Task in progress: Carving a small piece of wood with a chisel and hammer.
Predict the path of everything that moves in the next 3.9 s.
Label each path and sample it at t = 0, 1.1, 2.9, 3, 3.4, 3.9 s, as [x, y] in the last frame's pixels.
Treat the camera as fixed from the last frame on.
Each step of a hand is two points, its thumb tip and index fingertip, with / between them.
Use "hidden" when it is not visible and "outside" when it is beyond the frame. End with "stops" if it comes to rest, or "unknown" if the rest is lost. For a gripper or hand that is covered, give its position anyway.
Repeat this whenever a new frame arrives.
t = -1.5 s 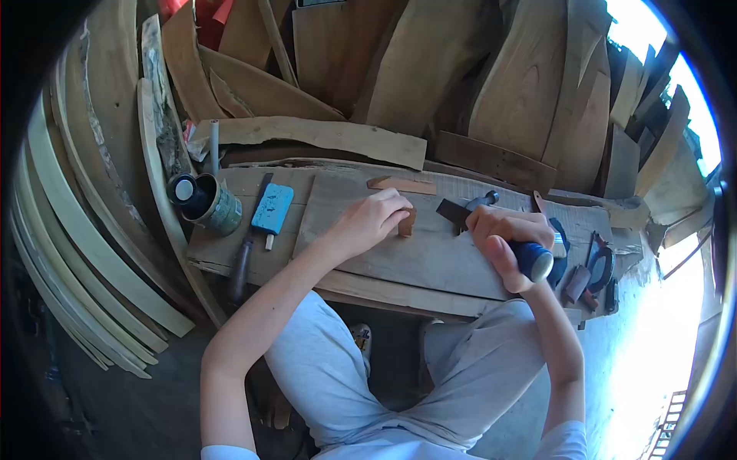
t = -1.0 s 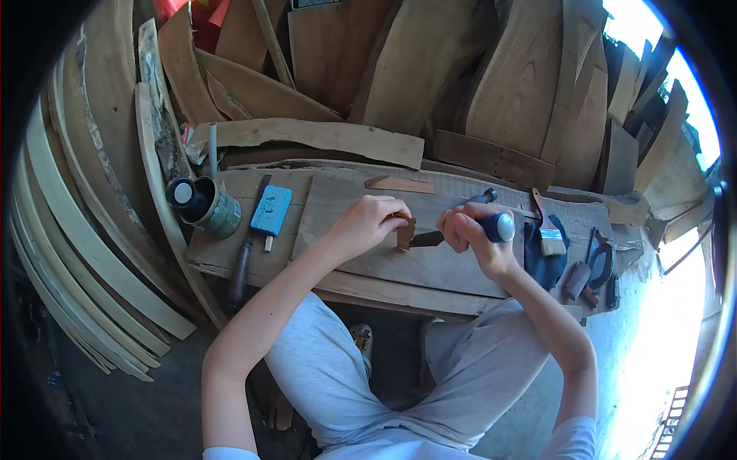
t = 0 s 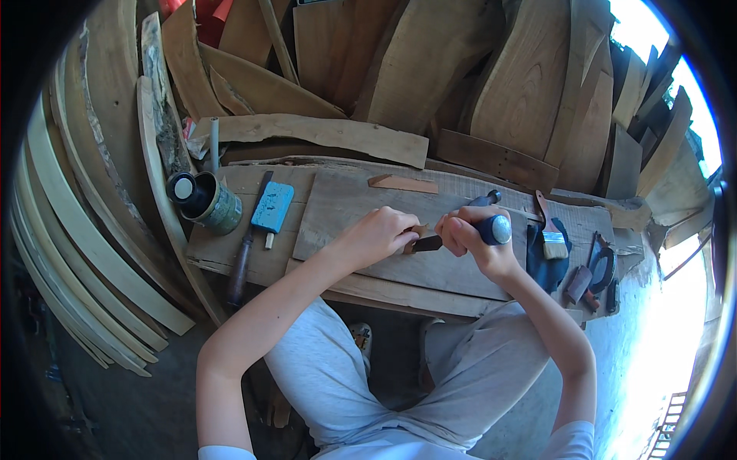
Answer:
wide chisel with blue handle: [466, 235] [470, 231] [481, 235] [483, 235] [492, 233] [478, 237]
left hand: [417, 238]/[414, 231] [421, 239]/[415, 234] [407, 251]/[404, 242] stops
right hand: [450, 221]/[450, 241] [449, 217]/[454, 239] [475, 219]/[480, 245] [479, 218]/[483, 246] [496, 223]/[501, 248] [474, 228]/[476, 247]

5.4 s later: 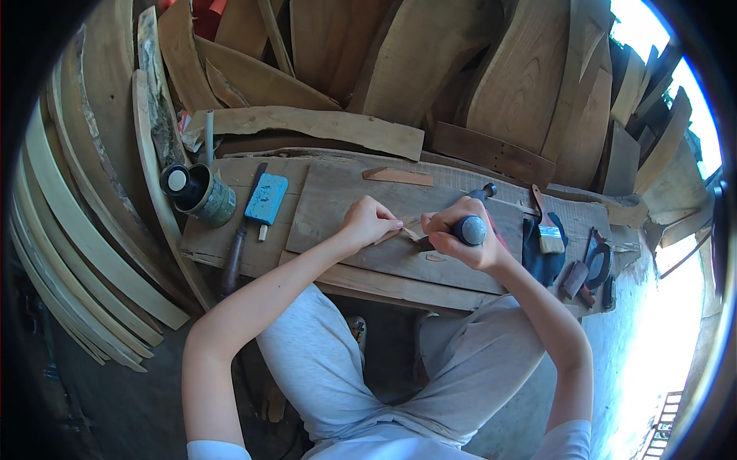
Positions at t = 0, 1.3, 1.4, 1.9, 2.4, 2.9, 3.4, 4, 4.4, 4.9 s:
wide chisel with blue handle: [458, 235] [478, 212] [478, 212] [480, 208] [482, 206] [482, 210] [475, 210] [465, 205] [474, 198] [476, 197]
small flat brown wood piece: [402, 232] [410, 232] [410, 228] [412, 226] [414, 222] [411, 200] [401, 194] [405, 205] [410, 197] [413, 193]
left hand: [399, 226]/[394, 224] [403, 225]/[400, 223] [405, 225]/[403, 222] [408, 231]/[407, 225] [409, 232]/[414, 217] [409, 213]/[409, 196] [403, 192]/[411, 193] [423, 219]/[421, 211] [420, 212]/[420, 208] [414, 199]/[412, 214]
right hand: [435, 240]/[451, 245] [488, 177]/[496, 210] [487, 178]/[496, 211] [506, 175]/[510, 205] [511, 176]/[512, 207] [485, 181]/[491, 215] [460, 187]/[466, 212] [435, 193]/[438, 190] [445, 186]/[447, 187] [447, 184]/[449, 188]

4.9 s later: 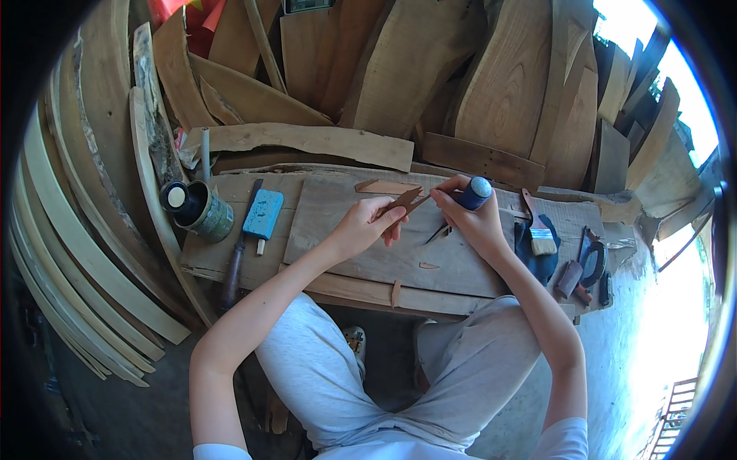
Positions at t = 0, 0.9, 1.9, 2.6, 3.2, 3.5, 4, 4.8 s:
wide chisel with blue handle: [463, 205] [455, 211] [449, 220] [445, 219] [445, 220] [451, 214] [446, 214] [454, 214]
small flat brown wood piece: [403, 204] [399, 221] [404, 219] [404, 220] [405, 218] [408, 205] [411, 205] [375, 243]
long thin pointed wood strip: hidden hidden [427, 201] [422, 202] [421, 197] [429, 188] [424, 186] [421, 202]
left hand: [404, 210]/[403, 224] [409, 220]/[404, 212] [409, 219]/[404, 213] [410, 213]/[410, 221] [407, 213]/[408, 222] [405, 212]/[408, 214] [408, 213]/[412, 215] [380, 234]/[375, 227]
right hand: [434, 194]/[437, 197] [426, 204]/[428, 203] [416, 226]/[419, 221] [415, 226]/[416, 221] [415, 226]/[419, 223] [417, 217]/[421, 214] stops

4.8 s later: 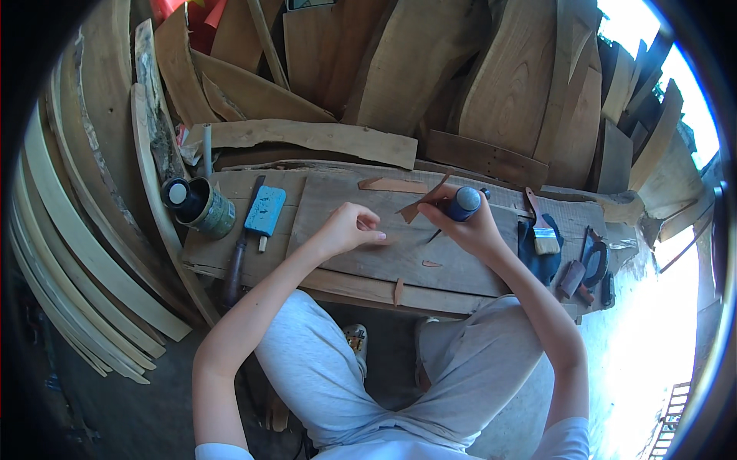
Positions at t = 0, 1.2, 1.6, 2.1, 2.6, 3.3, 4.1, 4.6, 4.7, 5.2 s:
small flat brown wood piece: [378, 240] [404, 237] [404, 238] [403, 237] [405, 239] [404, 239] [401, 238] [398, 239] [398, 237] [394, 226]
long thin pointed wood strip: [424, 200] hidden hidden hidden hidden hidden [408, 228] [404, 224] [404, 224] [372, 214]
left hand: [382, 231]/[377, 225] [407, 228]/[401, 222] [411, 229]/[406, 223] [415, 232]/[409, 226] [412, 235]/[409, 229] [405, 241]/[403, 236] [403, 241]/[401, 234] [399, 238]/[395, 232] [399, 237]/[395, 231] [374, 220]/[363, 220]
right hand: [422, 213]/[423, 208] [459, 195]/[458, 212] [440, 198]/[441, 199] [449, 188]/[458, 200] [466, 180]/[471, 204] [472, 179]/[476, 204] [463, 185]/[472, 210] [446, 189]/[457, 212] [457, 188]/[468, 211] [439, 196]/[454, 217]

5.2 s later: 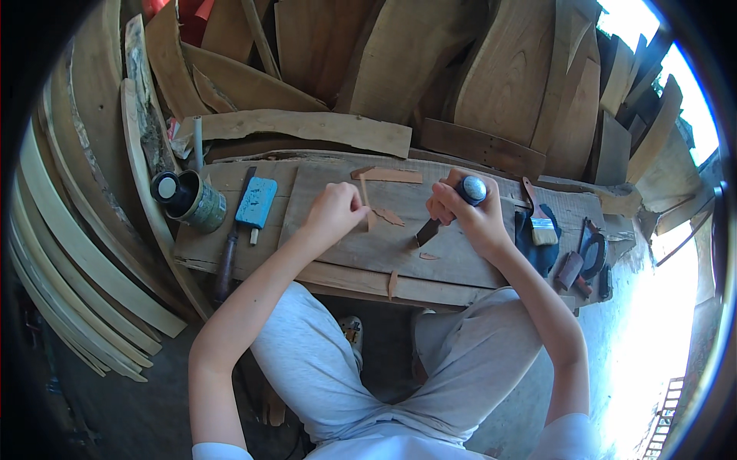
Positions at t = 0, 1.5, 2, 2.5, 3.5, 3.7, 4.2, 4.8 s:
wide chisel with blue handle: [453, 209] [454, 209] [472, 204] [473, 203] [475, 200] [480, 201] [467, 214] [458, 218]
small flat brown wood piece: [389, 216] [391, 218] [397, 224] [397, 229] [396, 226] [398, 221] [393, 219] [389, 214]
long thin pointed wood strip: [366, 204] [351, 190] stops
left hand: [368, 210]/[358, 210] [382, 221]/[372, 220] [402, 222]/[403, 220] [402, 225]/[407, 226] [401, 225]/[403, 222] [390, 226]/[389, 223] [385, 229]/[382, 224] [388, 287]/[394, 271]
right hand: [436, 185]/[451, 206] [444, 186]/[459, 208] [487, 177]/[499, 205] [501, 167]/[510, 194] [506, 165]/[515, 192] [481, 176]/[492, 204] [443, 206]/[459, 223] [433, 217]/[451, 228]

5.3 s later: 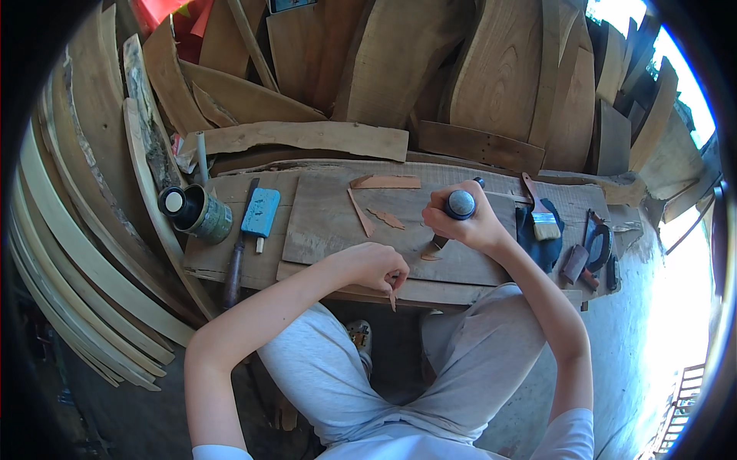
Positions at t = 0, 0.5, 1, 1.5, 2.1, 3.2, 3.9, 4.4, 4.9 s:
wide chisel with blue handle: [453, 216] [454, 213] [455, 209] [452, 204] [444, 207] [452, 202] [455, 205] [456, 203] [454, 198]
small flat brown wood piece: [386, 217] [386, 217] [392, 226] [398, 234] [395, 235] [395, 231] [402, 231] [402, 234] [395, 234]
left hand: [388, 291]/[392, 284] [391, 300]/[394, 289] [402, 251]/[399, 246] [398, 237]/[396, 230] [397, 237]/[396, 231] [396, 236]/[392, 231] [400, 231]/[404, 224] [403, 232]/[403, 226] [396, 234]/[396, 228]
right hand: [426, 216]/[444, 226] [426, 211]/[446, 226] [425, 207]/[445, 223] [439, 180]/[447, 203] [431, 182]/[439, 203] [434, 179]/[443, 200] [445, 175]/[450, 199] [453, 171]/[458, 195] [460, 157]/[464, 182]

